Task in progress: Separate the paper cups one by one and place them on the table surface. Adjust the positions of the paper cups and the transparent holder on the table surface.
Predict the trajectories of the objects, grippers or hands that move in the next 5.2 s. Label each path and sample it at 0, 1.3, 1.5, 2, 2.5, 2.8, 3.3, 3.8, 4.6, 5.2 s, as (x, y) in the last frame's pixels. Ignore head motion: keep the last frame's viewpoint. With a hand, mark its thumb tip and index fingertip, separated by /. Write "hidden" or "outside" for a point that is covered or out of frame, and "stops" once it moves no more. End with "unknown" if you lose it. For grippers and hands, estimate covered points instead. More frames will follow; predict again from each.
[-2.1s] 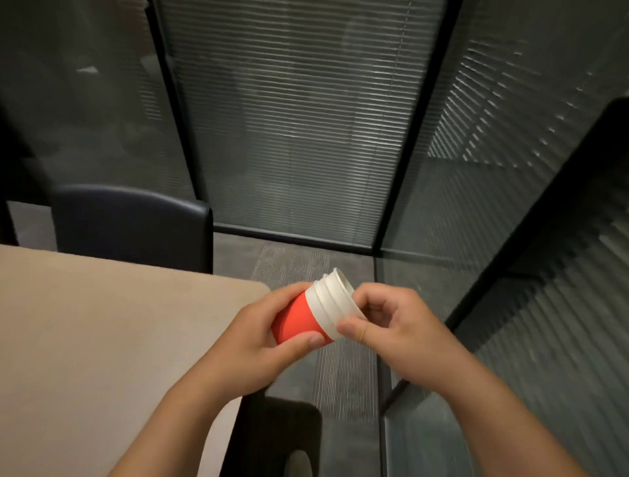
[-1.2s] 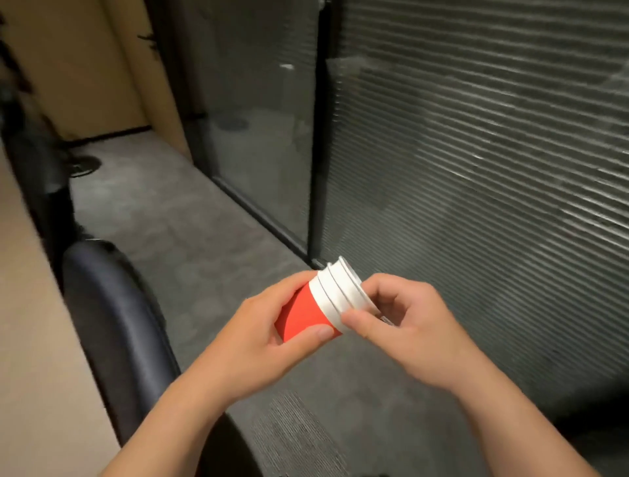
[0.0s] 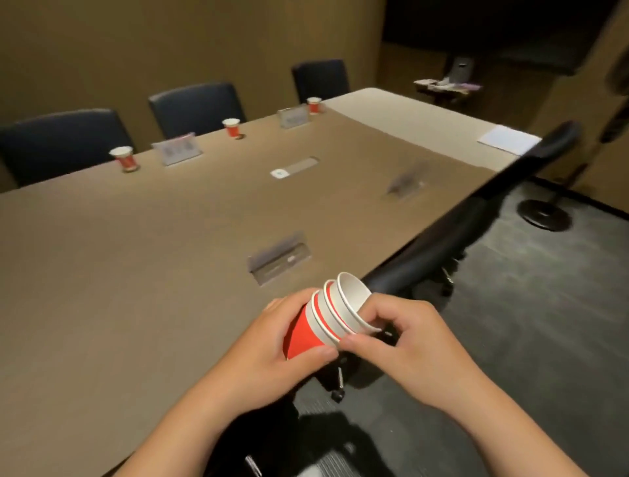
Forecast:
red and white paper cup: (307, 332) (219, 302) stops
red and white paper cup: (327, 315) (343, 210) (394, 202) (395, 189) (387, 199) stops
red and white paper cup: (352, 303) (355, 220) (407, 202) (458, 175) (449, 168) (461, 153) (456, 159) (443, 177) (442, 175) (443, 172)
transparent name card holder: (409, 179) (409, 179) (409, 179) (409, 179) (409, 179) (409, 179) (415, 180) (402, 197) (404, 195) (407, 191)
left hand: (340, 350)/(339, 289) (367, 221)/(350, 189) (408, 216)/(399, 187) (404, 198)/(387, 182) (429, 185)/(399, 160) (493, 141)/(481, 121) (459, 153)/(446, 147) (427, 171)/(415, 162) (427, 173)/(413, 159) (426, 176)/(425, 177)
right hand: (340, 338)/(356, 341) (357, 216)/(367, 213) (425, 188)/(433, 186) (481, 153)/(479, 154) (471, 145)/(469, 146) (491, 131)/(488, 126) (472, 146)/(459, 134) (458, 167)/(441, 150) (455, 165)/(439, 147) (443, 163)/(449, 162)

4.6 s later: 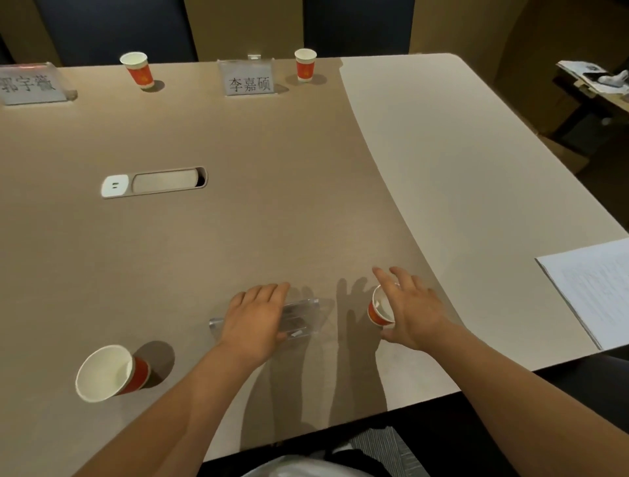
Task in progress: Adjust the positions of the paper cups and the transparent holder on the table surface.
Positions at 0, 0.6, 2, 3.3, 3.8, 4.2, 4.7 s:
red and white paper cup: (112, 373) (112, 373) (74, 363) (85, 362) stops
left hand: (290, 329)/(288, 278) (107, 437)/(96, 441) outside outside outside outside outside
right hand: (378, 331)/(377, 267) (229, 391)/(242, 398) (68, 376)/(55, 336) outside outside outside outside

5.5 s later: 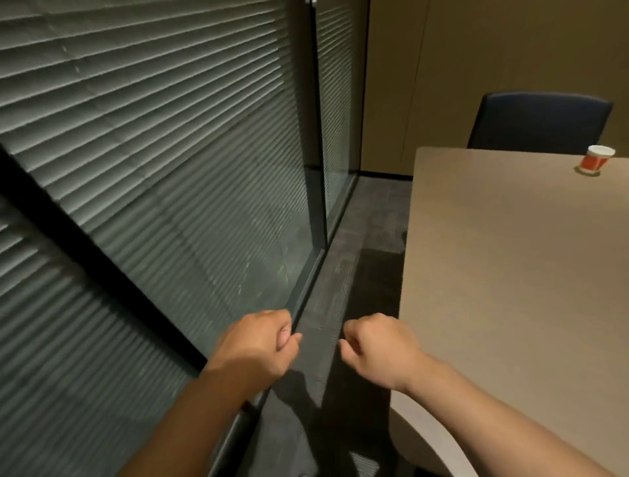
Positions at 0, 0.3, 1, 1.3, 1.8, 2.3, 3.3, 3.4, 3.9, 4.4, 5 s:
red and white paper cup: (596, 159) (596, 159) (596, 159) (596, 159) (596, 159) (596, 159) hidden hidden (590, 173) (587, 182) (570, 184)
left hand: (301, 329)/(275, 341) (315, 236)/(295, 238) (403, 117)/(391, 119) (424, 99)/(415, 98) (466, 73)/(459, 73) (519, 62)/(514, 62) outside outside outside outside outside
right hand: (336, 338)/(351, 351) (338, 244)/(350, 254) (416, 124)/(423, 128) (438, 106)/(442, 112) (473, 73)/(472, 79) (525, 64)/(522, 68) outside outside (599, 153)/(612, 160) (602, 158)/(612, 165) outside

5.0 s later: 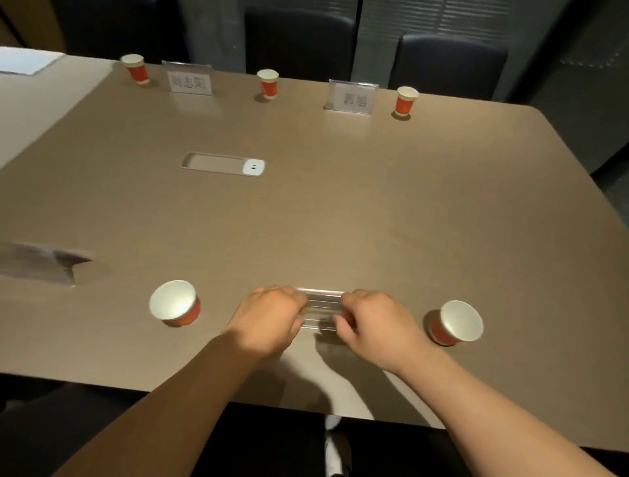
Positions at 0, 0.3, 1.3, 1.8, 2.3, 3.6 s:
red and white paper cup: (176, 303) (176, 303) (187, 288) (193, 285) (206, 287) (206, 287)
transparent name card holder: (39, 264) (39, 264) (39, 264) (30, 265) (20, 263) (37, 267)
left hand: (305, 312)/(305, 305) (135, 340)/(96, 356) (61, 270)/(80, 236) (43, 264)/(62, 251) (44, 268)/(59, 232) outside
right hand: (332, 315)/(346, 320) (185, 355)/(199, 365) (168, 299)/(189, 269) (176, 297)/(192, 266) (63, 264)/(90, 219) (14, 265)/(29, 244)

